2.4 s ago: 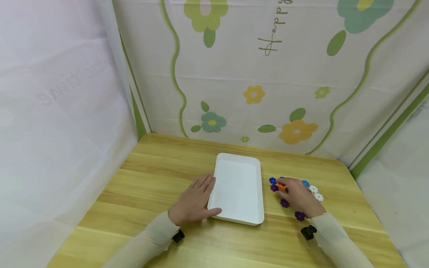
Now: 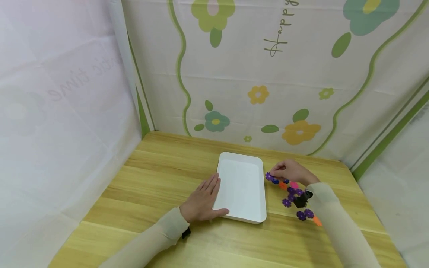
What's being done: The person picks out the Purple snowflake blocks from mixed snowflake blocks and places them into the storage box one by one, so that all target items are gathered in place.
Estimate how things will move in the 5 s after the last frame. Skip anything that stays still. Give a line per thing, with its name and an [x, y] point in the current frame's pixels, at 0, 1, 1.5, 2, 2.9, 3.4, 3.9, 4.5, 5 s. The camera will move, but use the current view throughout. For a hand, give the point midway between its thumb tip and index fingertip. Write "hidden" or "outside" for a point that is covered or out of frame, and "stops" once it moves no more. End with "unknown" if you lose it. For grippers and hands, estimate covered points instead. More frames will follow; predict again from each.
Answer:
purple snowflake block: [269, 176] [232, 164] [228, 164] stops
purple snowflake block: [287, 203] [287, 203] [287, 203] [287, 203] [287, 203] [287, 203] [287, 202] [284, 198] [272, 179]
right hand: [272, 175] [235, 164] [231, 164] [231, 165] [270, 181] [287, 204] [285, 207] [285, 200] [276, 180]

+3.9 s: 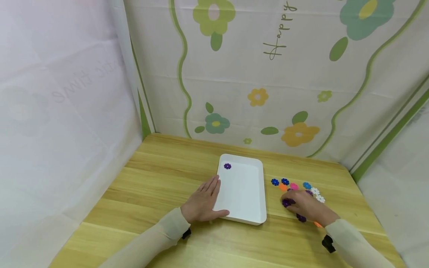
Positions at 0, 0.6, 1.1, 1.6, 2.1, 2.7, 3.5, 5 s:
purple snowflake block: [286, 203] [283, 199] [272, 180] [242, 176] [228, 174] stops
right hand: [285, 208] [284, 201] [276, 181] [246, 177] [232, 175] [230, 174] [246, 174] [292, 195]

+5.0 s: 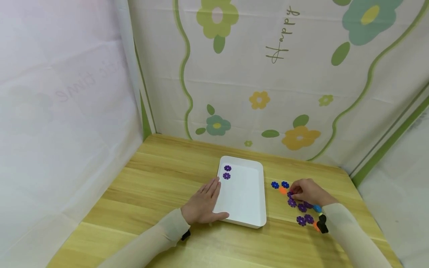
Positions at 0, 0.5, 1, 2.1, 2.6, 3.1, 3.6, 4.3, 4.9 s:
purple snowflake block: [291, 195] [290, 196] [288, 196] [265, 183] [239, 183] [228, 183] stops
right hand: [292, 198] [292, 199] [291, 199] [269, 183] [242, 182] [231, 183] [229, 184] [253, 188] [288, 204]

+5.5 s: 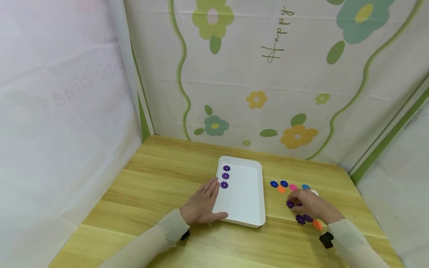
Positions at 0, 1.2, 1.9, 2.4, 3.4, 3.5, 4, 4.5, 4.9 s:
purple snowflake block: [290, 204] [280, 198] [249, 191] [228, 192] [223, 195] stops
right hand: [291, 210] [283, 198] [253, 191] [230, 191] [230, 193] [235, 192] [273, 197] [299, 217] [299, 221]

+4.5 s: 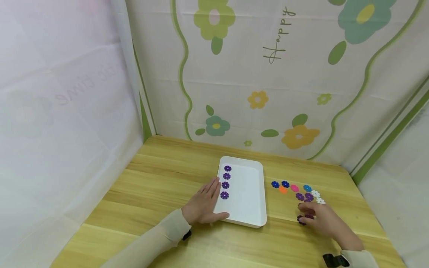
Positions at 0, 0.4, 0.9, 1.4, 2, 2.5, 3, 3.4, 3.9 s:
purple snowflake block: [301, 220] [301, 218] [297, 220] [280, 209] [250, 203] [227, 202] [224, 206] stops
right hand: [300, 217] [301, 221] [298, 222] [284, 211] [253, 203] [231, 203] [227, 207] [226, 208] [244, 203]

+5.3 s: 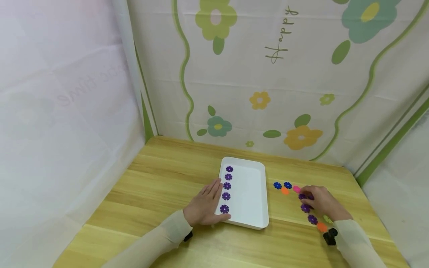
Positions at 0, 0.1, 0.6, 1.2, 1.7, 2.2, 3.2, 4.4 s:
purple snowflake block: [302, 197] [302, 197] [303, 198] [293, 191] [266, 179] [250, 169] [250, 172] [250, 173]
right hand: [302, 200] [302, 200] [303, 201] [297, 191] [271, 178] [254, 169] [253, 171] [304, 200]

